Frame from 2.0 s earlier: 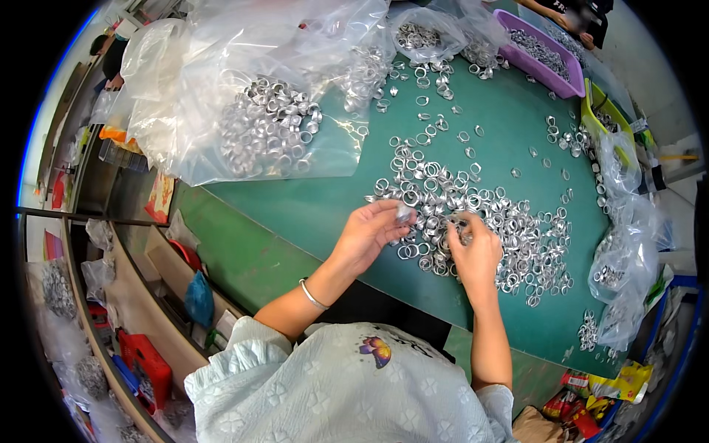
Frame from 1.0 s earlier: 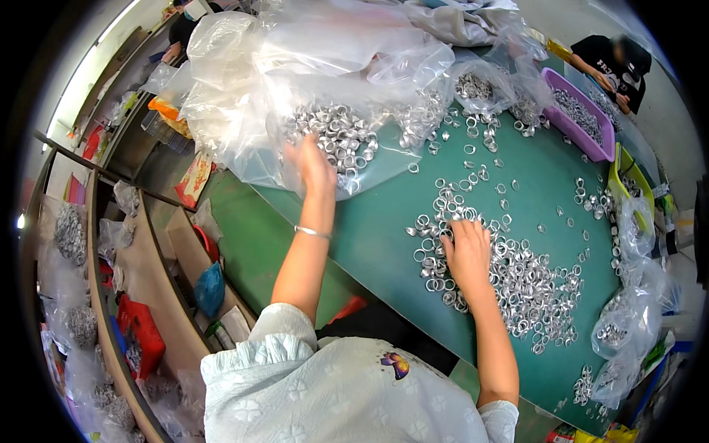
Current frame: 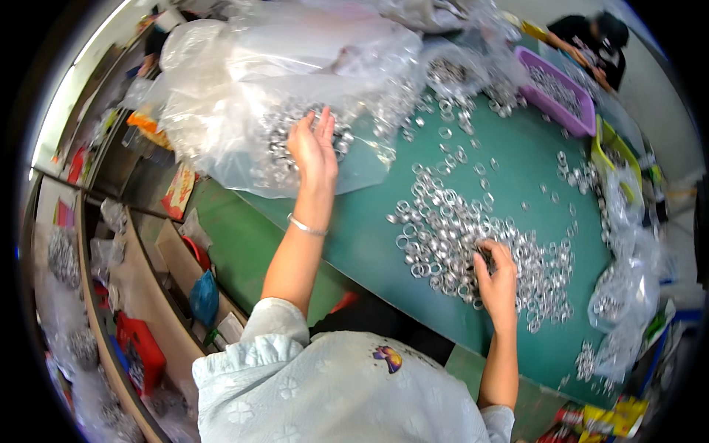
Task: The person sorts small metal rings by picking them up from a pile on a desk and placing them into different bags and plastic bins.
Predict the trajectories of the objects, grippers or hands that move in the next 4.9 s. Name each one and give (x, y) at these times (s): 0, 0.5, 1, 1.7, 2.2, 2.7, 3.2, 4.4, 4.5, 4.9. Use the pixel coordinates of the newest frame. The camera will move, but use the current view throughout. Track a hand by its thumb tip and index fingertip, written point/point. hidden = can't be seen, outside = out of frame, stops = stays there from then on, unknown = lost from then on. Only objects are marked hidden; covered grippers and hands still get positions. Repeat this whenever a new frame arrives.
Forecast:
silver ring: hidden hidden hidden (410, 256) (398, 259) (370, 231) (328, 213) (217, 114) hidden hidden
silver ring: hidden hidden hidden hidden (454, 261) (450, 267) (463, 272) stops
left hand: (306, 116)/(310, 112) (423, 263)/(435, 245) (416, 271)/(430, 252) (411, 267)/(414, 249) (401, 261)/(401, 253) (364, 235)/(364, 231) (325, 219)/(323, 211) (222, 116)/(220, 113) (229, 119)/(225, 119) (234, 129)/(232, 126)
right hand: (480, 257)/(482, 245) (472, 284)/(484, 268) (471, 246)/(472, 235) (509, 292)/(507, 271) (455, 266)/(455, 258) (456, 279)/(454, 266) (460, 280)/(461, 268) stops

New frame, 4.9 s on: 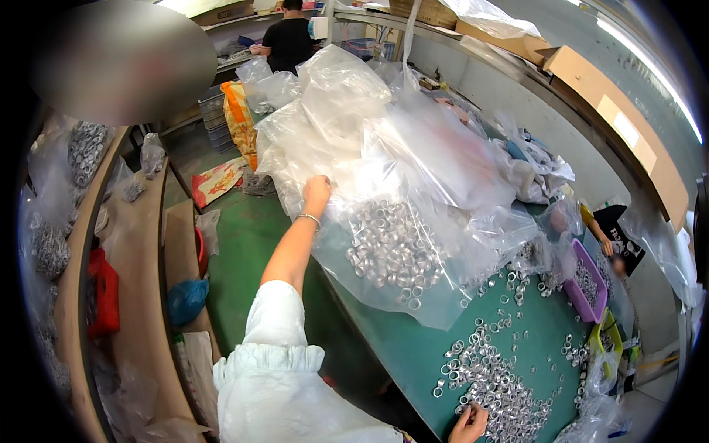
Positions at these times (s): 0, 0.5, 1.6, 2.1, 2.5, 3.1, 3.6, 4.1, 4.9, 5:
silver ring: (472, 408) (477, 416) (471, 410) outside outside hidden hidden hidden hidden hidden
handful of silver rings: hidden hidden hidden hidden hidden hidden hidden outside (515, 415) (513, 412)
left hand: (328, 186)/(327, 182) (322, 177)/(321, 170) (434, 406)/(442, 405) (476, 437)/(494, 433) (446, 396)/(460, 381) (454, 411)/(476, 387) (466, 417)/(487, 409) (485, 422)/(494, 422) (507, 402)/(513, 396) (507, 400)/(512, 395)
right hand: (469, 410)/(474, 405) (473, 414)/(471, 414) (455, 426)/(467, 414) outside outside outside (508, 427)/(509, 430) outside/(518, 439) (511, 415)/(516, 415) (511, 415)/(515, 414)

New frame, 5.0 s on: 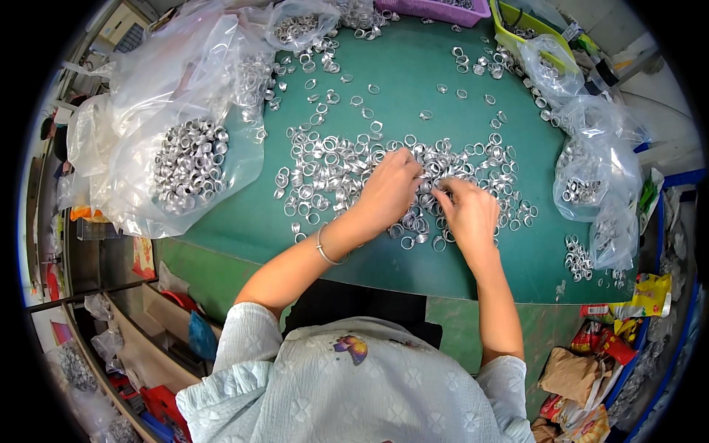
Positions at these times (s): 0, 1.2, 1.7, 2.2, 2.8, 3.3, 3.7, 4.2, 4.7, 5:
handful of silver rings: (442, 188) (507, 207) (504, 211) (474, 161) (487, 185) (463, 207) hidden hidden hidden hidden
handful of silver rings: hidden (406, 172) (408, 154) (410, 139) (449, 172) (454, 207) hidden hidden hidden hidden
left hand: (416, 180)/(417, 169) (401, 167)/(412, 166) (446, 161)/(449, 157) (423, 129)/(430, 134) (459, 148)/(467, 161) (464, 184)/(480, 197) (587, 169)/(584, 178) (438, 149)/(445, 138) (427, 151)/(440, 143) (439, 100)/(450, 86)
right hand: (442, 194)/(449, 189) (503, 192)/(496, 179) (507, 193)/(505, 199) (465, 157)/(470, 154) (487, 181)/(484, 181) (456, 244)/(463, 223) (560, 236)/(571, 225) (498, 186)/(499, 172) (478, 187)/(476, 174) (488, 115)/(494, 98)

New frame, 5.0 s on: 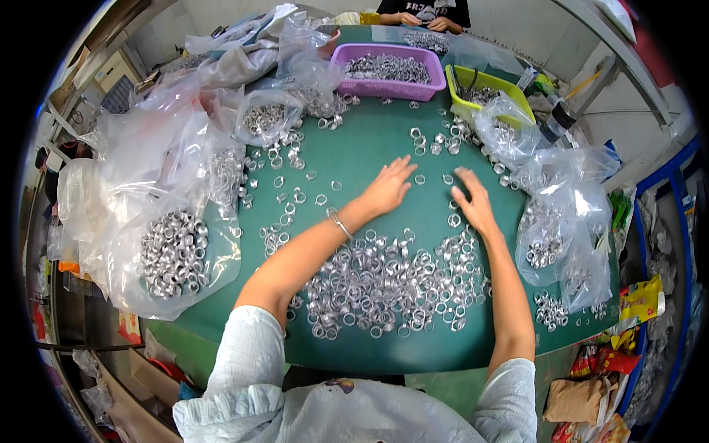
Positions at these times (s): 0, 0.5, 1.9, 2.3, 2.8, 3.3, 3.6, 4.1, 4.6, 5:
cluster of loose silver rings: (435, 142) (435, 142) (439, 153) (407, 221) hidden hidden hidden hidden hidden hidden
handful of silver rings: hidden hidden (472, 166) (472, 166) (454, 185) (446, 231) (461, 225) (432, 224) (456, 234) (480, 231)
handful of silver rings: hidden hidden hidden hidden hidden hidden hidden hidden (407, 200) (400, 221)
left hand: (401, 187)/(411, 171) (413, 144)/(412, 126) (432, 162)/(444, 142) (388, 240)/(410, 216) (346, 197)/(353, 182) (370, 219)/(381, 209) (365, 213)/(371, 203) (391, 207)/(403, 197) (407, 198)/(414, 191) (393, 216)/(404, 208)
right hand: (448, 195)/(454, 176) (463, 158)/(477, 148) (436, 166)/(437, 156) (415, 245)/(410, 232) (455, 193)/(459, 181) (448, 229)/(450, 223) (462, 224)/(453, 214) (440, 219)/(440, 220) (456, 232)/(464, 228) (484, 221)/(477, 203)

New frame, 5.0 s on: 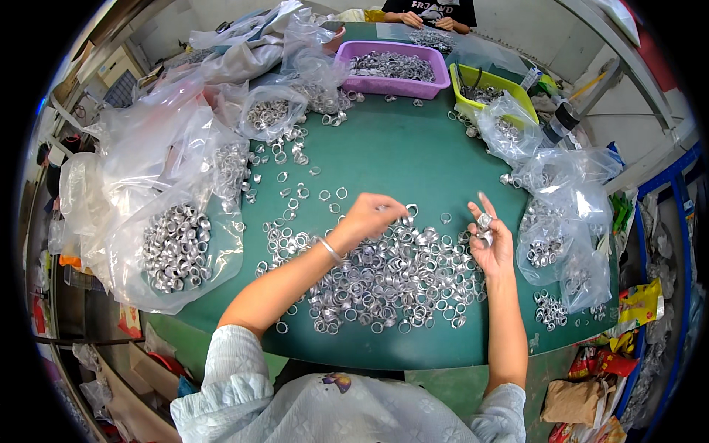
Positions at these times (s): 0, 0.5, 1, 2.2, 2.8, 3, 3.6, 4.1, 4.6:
handful of silver rings: (484, 228) (451, 228) (421, 209) (349, 272) hidden hidden hidden hidden hidden
handful of silver rings: (403, 217) (398, 205) (393, 218) (359, 271) hidden hidden hidden hidden hidden
few silver rings: hidden hidden hidden hidden hidden (428, 235) (391, 212) (411, 239) (413, 250)
few silver rings: hidden hidden hidden hidden hidden hidden (371, 215) (382, 231) (376, 296)
left hand: (397, 211)/(408, 204) (401, 204)/(413, 199) (396, 222)/(391, 219) (352, 247)/(373, 243) (164, 254)/(167, 235) (185, 242)/(187, 231) (368, 224)/(369, 208) (378, 236)/(384, 226) (370, 267)/(380, 289)
right hand: (487, 218)/(480, 200) (437, 229)/(442, 229) (419, 214)/(416, 200) (360, 281)/(351, 267) (432, 237)/(434, 225) (431, 237)/(432, 228) (389, 216)/(393, 209) (403, 242)/(413, 238) (393, 252)/(394, 247)

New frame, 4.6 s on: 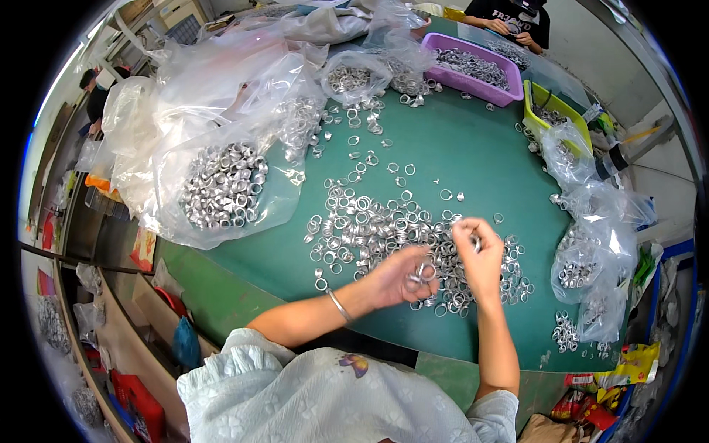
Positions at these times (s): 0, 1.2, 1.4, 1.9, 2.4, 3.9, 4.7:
left hand: (424, 243)/(429, 267) (370, 270)/(375, 255) (366, 271)/(370, 260) (377, 257)/(380, 250) (360, 276)/(362, 257) (386, 232)/(390, 222) (380, 250)/(386, 258)
right hand: (451, 233)/(453, 229) (410, 271)/(413, 254) (416, 276)/(420, 260) (428, 273)/(430, 264) (422, 269)/(421, 266) (416, 259)/(427, 252) (447, 254)/(447, 248)

